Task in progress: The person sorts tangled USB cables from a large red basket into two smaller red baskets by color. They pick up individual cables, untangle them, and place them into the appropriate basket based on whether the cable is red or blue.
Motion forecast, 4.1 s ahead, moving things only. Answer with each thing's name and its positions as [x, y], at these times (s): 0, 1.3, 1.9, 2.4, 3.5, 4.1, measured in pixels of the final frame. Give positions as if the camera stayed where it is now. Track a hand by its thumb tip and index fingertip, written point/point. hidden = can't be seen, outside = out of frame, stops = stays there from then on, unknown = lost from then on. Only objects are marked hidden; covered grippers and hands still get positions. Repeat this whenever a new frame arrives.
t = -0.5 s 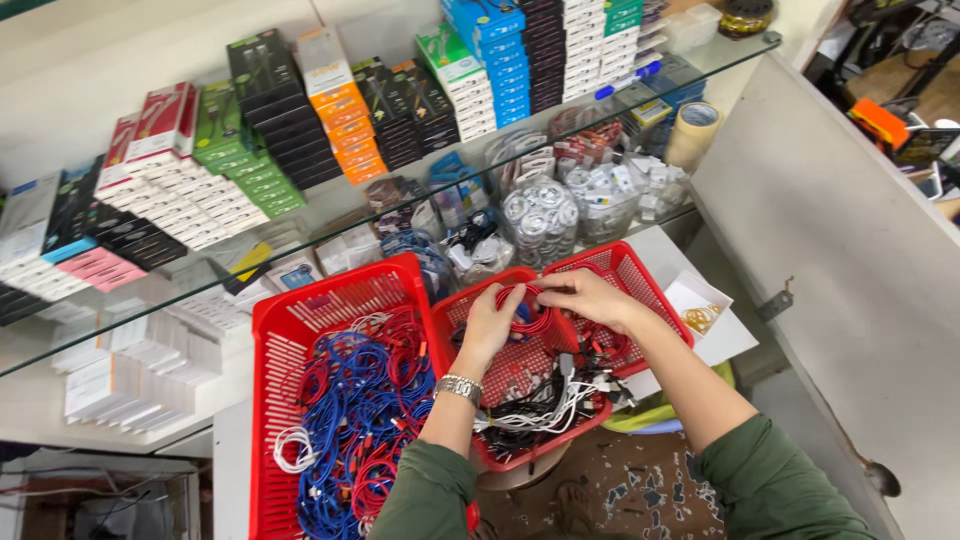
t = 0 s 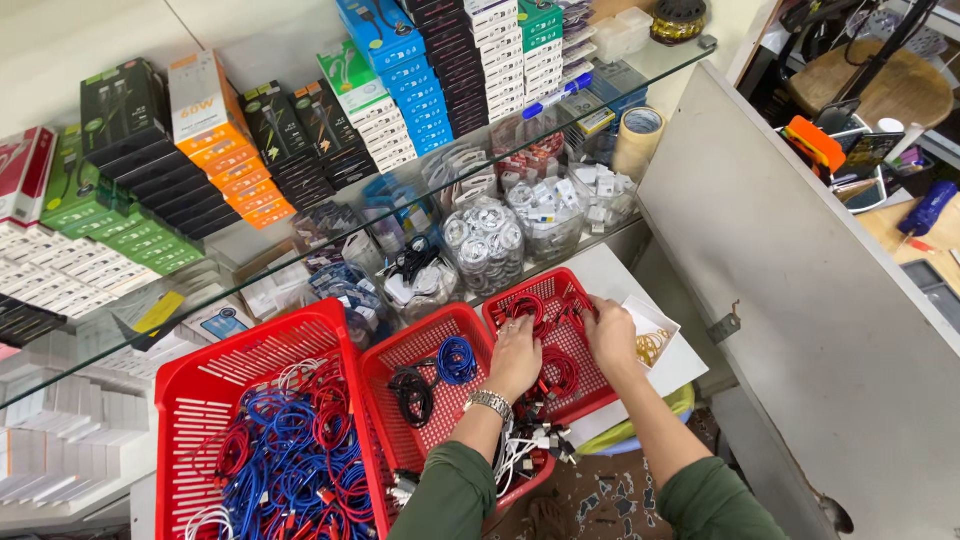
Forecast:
coiled white USB cable: [209, 525] [209, 525] [209, 525] outside outside outside
left hand: [538, 341]/[530, 317] [511, 336]/[507, 314] [302, 417]/[309, 409] [202, 497]/[211, 482] [212, 450]/[193, 433] [335, 515]/[324, 495]
right hand: [587, 311]/[589, 297] [524, 289]/[525, 275] [325, 382]/[325, 382] [238, 476]/[241, 466] [270, 376]/[263, 375] [359, 475]/[347, 470]

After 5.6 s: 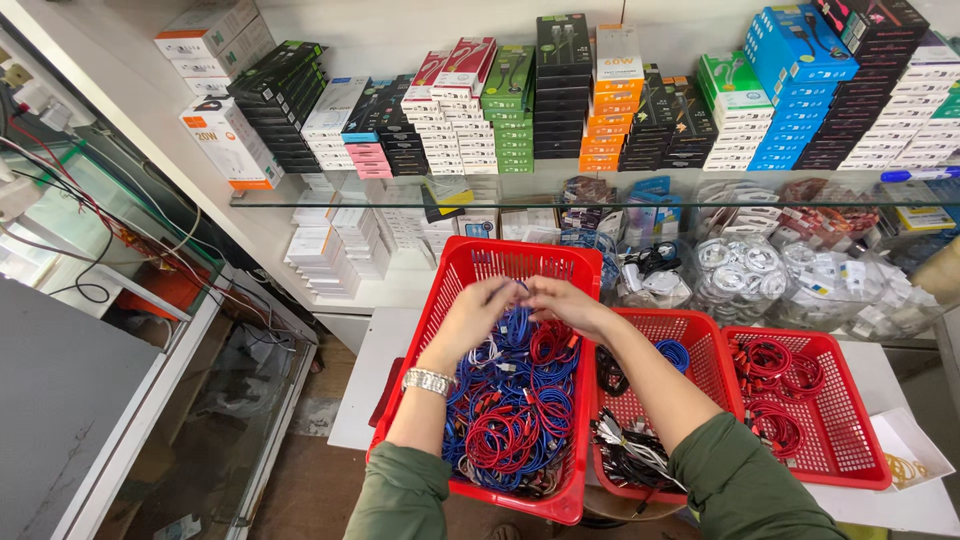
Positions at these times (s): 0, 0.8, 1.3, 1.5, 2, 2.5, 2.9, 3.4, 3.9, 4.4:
blue USB cable: [521, 297] [513, 274] [533, 236] [523, 245] [535, 254] [535, 268] [572, 256] [556, 278] [627, 301] [560, 306]
left hand: [513, 289]/[521, 295] [435, 273]/[449, 288] [535, 276]/[552, 266] [538, 280]/[550, 265] [554, 295]/[547, 292] [543, 310]/[547, 312] [509, 334]/[513, 324] [570, 332]/[567, 335] [485, 327]/[485, 328] [525, 319]/[534, 331]
right hand: [530, 303]/[518, 297] [571, 277]/[570, 294] [574, 208]/[558, 216] [562, 237]/[545, 241] [560, 241]/[542, 245] [573, 252]/[563, 256] [651, 200]/[634, 195] [566, 254]/[544, 249] [729, 271]/[722, 281] [565, 302]/[562, 302]

